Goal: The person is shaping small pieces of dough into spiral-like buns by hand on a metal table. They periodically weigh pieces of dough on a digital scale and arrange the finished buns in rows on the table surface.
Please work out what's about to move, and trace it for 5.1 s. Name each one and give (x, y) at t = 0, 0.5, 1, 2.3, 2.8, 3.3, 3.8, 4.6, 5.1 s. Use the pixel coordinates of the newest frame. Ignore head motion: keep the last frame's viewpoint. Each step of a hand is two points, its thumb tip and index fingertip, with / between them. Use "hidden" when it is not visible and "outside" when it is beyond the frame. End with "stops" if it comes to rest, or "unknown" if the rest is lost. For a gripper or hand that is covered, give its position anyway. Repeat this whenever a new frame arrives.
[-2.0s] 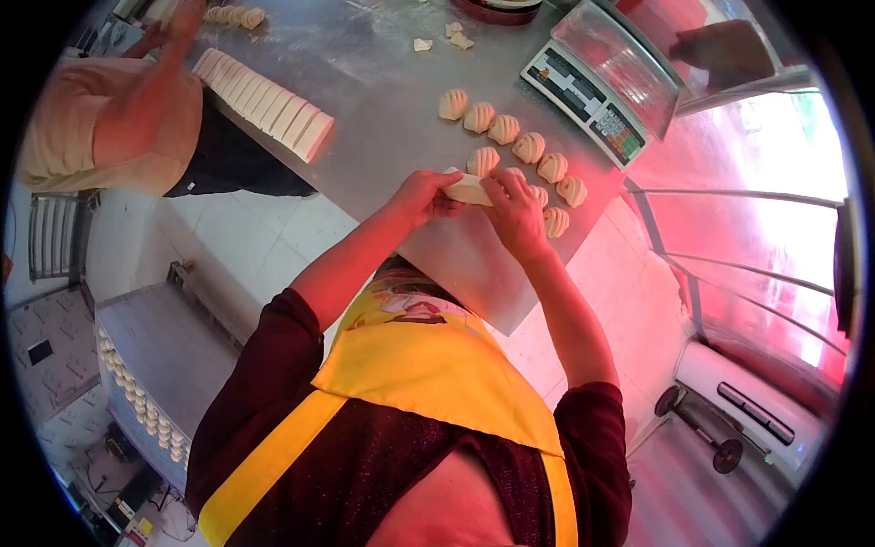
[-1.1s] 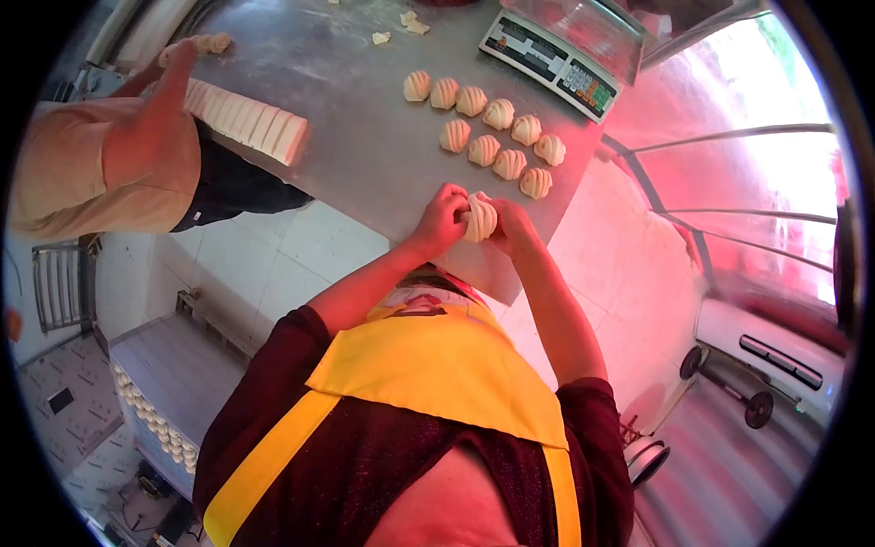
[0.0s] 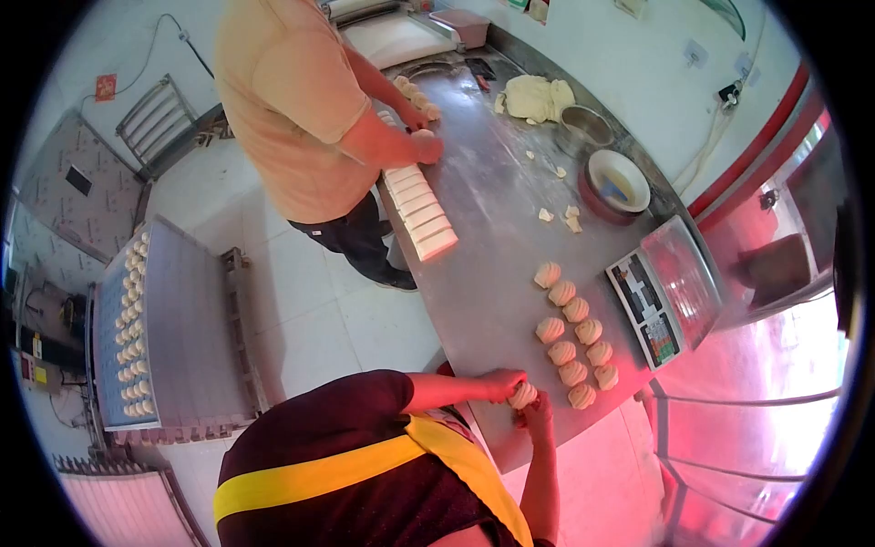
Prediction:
dough piece: (522, 395) (520, 398) (521, 397) (515, 395) (526, 321) (534, 310) stops
dough piece: (437, 245) (437, 245) (437, 245) (437, 245) (437, 245) (437, 245) (432, 242) (521, 386) (481, 413)
left hand: (513, 390)/(520, 387) (512, 391)/(518, 391) (510, 391)/(517, 385) (516, 387)/(518, 383) (523, 307)/(524, 304) (525, 313)/(540, 286) (464, 280)/(470, 276) (538, 372)/(538, 390) (516, 408)/(494, 414)
right hand: (523, 401)/(526, 395) (523, 399)/(528, 395) (522, 403)/(529, 396) (528, 403)/(532, 400) (522, 389)/(523, 387) (524, 338)/(525, 337) (431, 235)/(446, 232) (542, 403)/(556, 387) (546, 395)/(550, 389)

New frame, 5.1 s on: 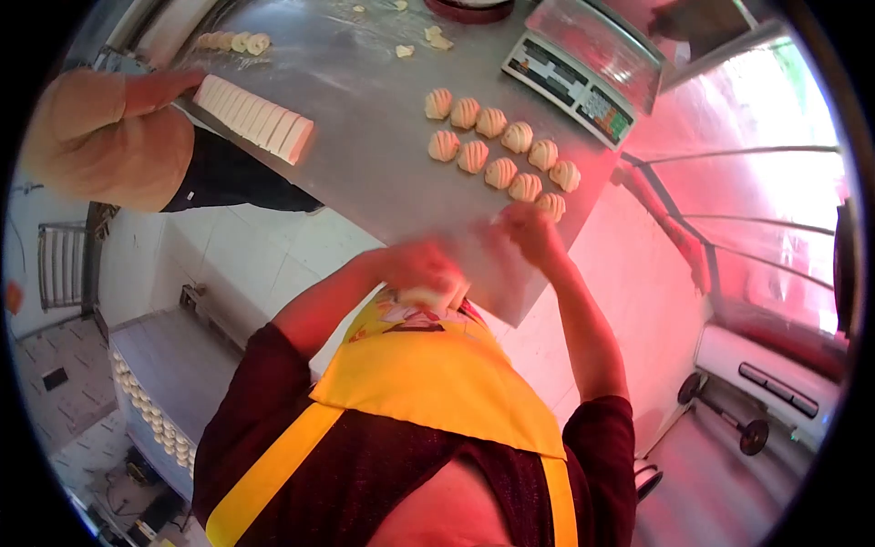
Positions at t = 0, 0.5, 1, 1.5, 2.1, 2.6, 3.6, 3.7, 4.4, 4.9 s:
dough piece: (435, 291) (427, 169) (465, 196) (493, 224) (498, 252) (487, 259) (489, 257) (488, 257) (417, 166) (415, 135)
left hand: (466, 268)/(447, 287) (422, 156)/(429, 146) (457, 187)/(450, 180) (481, 241)/(479, 236) (493, 249)/(494, 242) (481, 256)/(484, 246) (478, 253)/(477, 247) (478, 252)/(475, 249) (403, 166)/(402, 159) (387, 137)/(387, 123)
right hand: (503, 229)/(505, 220) (438, 180)/(434, 172) (475, 218)/(477, 195) (496, 221)/(496, 213) (509, 232)/(498, 243) (497, 265)/(498, 253) (498, 259)/(502, 253) (498, 259)/(503, 251) (467, 243)/(469, 233) (397, 135)/(405, 134)

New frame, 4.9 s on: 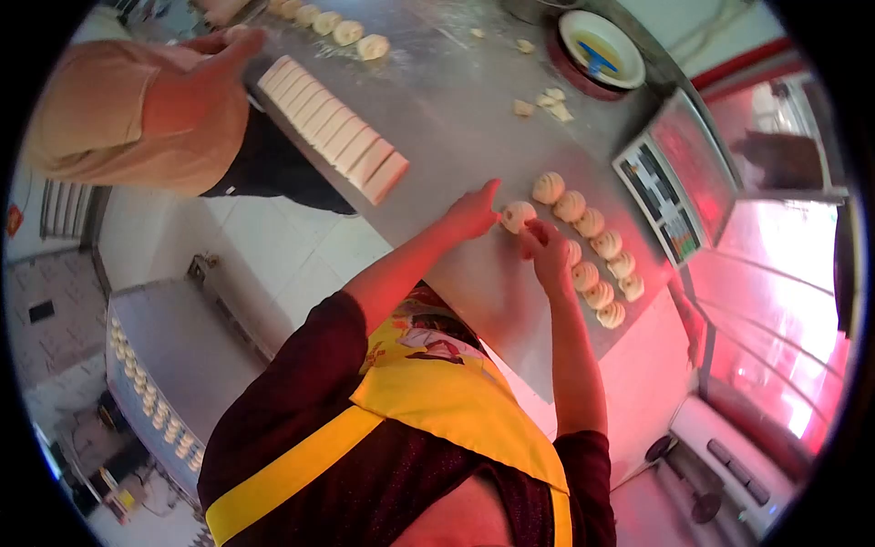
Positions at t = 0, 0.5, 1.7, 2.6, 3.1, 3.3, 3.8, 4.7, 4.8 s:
dough piece: (386, 178) (385, 182) (530, 327) (531, 323) (523, 318) (524, 320) (524, 317) (488, 206) (489, 199)
left hand: (494, 214)/(494, 194) (415, 197)/(418, 179) (526, 314)/(523, 302) (531, 322)/(534, 316) (520, 318)/(521, 312) (521, 320)/(523, 310) (518, 312)/(515, 304) (478, 205)/(476, 197) (474, 199)/(479, 182)
right hand: (518, 233)/(521, 229) (383, 179)/(401, 159) (537, 359)/(541, 335) (549, 311)/(534, 317) (533, 320)/(539, 310) (532, 327)/(535, 316) (533, 324)/(538, 314) (516, 309)/(518, 305) (513, 306)/(513, 304)

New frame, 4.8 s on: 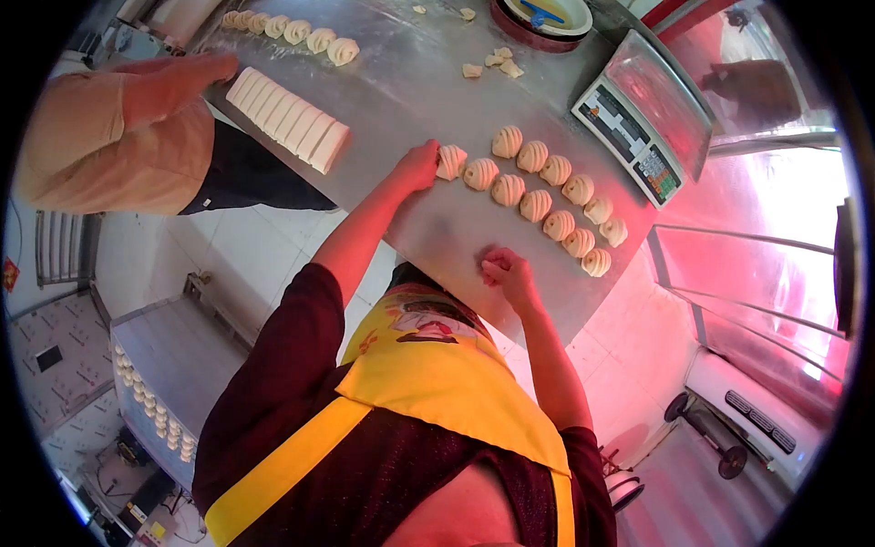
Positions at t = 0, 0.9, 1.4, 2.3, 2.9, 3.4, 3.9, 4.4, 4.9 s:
dough piece: (330, 148) (315, 151) (433, 197) (439, 333) (423, 226) (466, 246) (489, 283) (519, 297) (526, 286)
left hand: (434, 164)/(437, 147) (373, 187)/(377, 172) (433, 191)/(448, 176) (467, 308)/(460, 332) (423, 202)/(436, 194) (458, 215)/(464, 224) (490, 262)/(490, 275) (512, 297)/(511, 286) (521, 281)/(521, 279)
right hand: (487, 262)/(488, 261) (315, 151)/(325, 127) (436, 214)/(441, 201) (477, 315)/(470, 304) (462, 212)/(453, 184) (481, 255)/(478, 238) (502, 302)/(495, 278) (523, 272)/(516, 275) (541, 277)/(527, 279)

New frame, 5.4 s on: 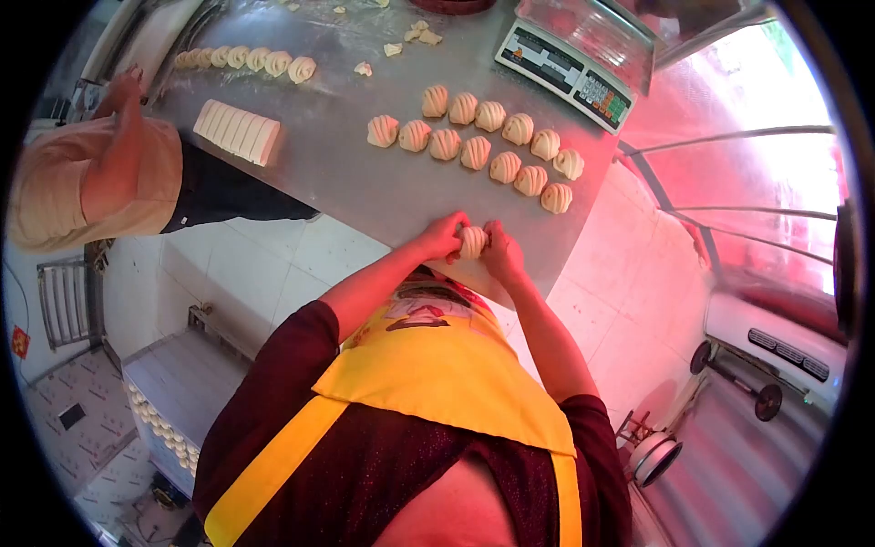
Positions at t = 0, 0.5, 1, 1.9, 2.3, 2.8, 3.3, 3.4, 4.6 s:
dough piece: (472, 242) (472, 241) (471, 240) (539, 231) stops
dough piece: (267, 142) (267, 142) (267, 142) (267, 142) (267, 142) (274, 133) (385, 164) (400, 172) (459, 241)
left hand: (466, 240)/(467, 232) (461, 235)/(459, 230) (461, 232)/(456, 225) (442, 231)/(439, 219) (324, 215)/(329, 217) (280, 141)/(282, 130) (367, 167)/(376, 160) (387, 175)/(386, 165) (451, 246)/(452, 237)
right hand: (485, 242)/(488, 232) (484, 236)/(489, 233) (485, 241)/(487, 227) (503, 231)/(508, 222) (276, 133)/(290, 117) (267, 125)/(279, 117) (385, 173)/(397, 155) (402, 180)/(415, 160) (460, 215)/(458, 219)

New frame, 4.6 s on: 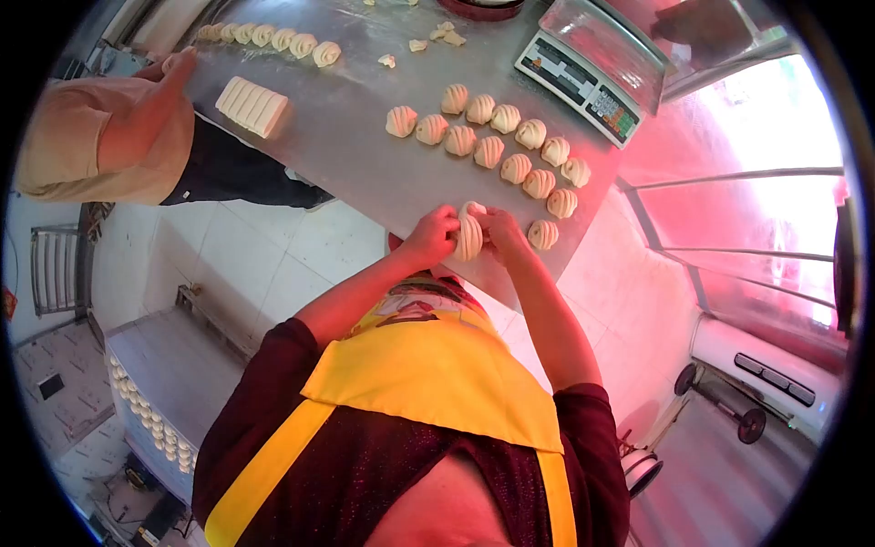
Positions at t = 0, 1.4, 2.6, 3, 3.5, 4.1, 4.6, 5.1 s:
dough piece: (468, 234) (471, 230) (519, 217) (524, 215) hidden hidden (519, 215) (519, 215)
dough piece: (271, 116) (271, 116) (271, 116) (271, 116) (271, 116) (270, 114) (377, 144) (425, 182)
left hand: (460, 237)/(462, 228) (464, 227)/(463, 218) (514, 216)/(510, 205) (513, 231)/(533, 197) (337, 193)/(336, 188) (306, 133)/(311, 123) (365, 139)/(379, 129) (413, 172)/(418, 173)
right hand: (471, 208)/(469, 212) (482, 230)/(484, 219) (544, 249)/(562, 226) (536, 245)/(559, 216) (311, 114)/(323, 97) (268, 107)/(283, 96) (379, 144)/(389, 139) (433, 200)/(439, 176)

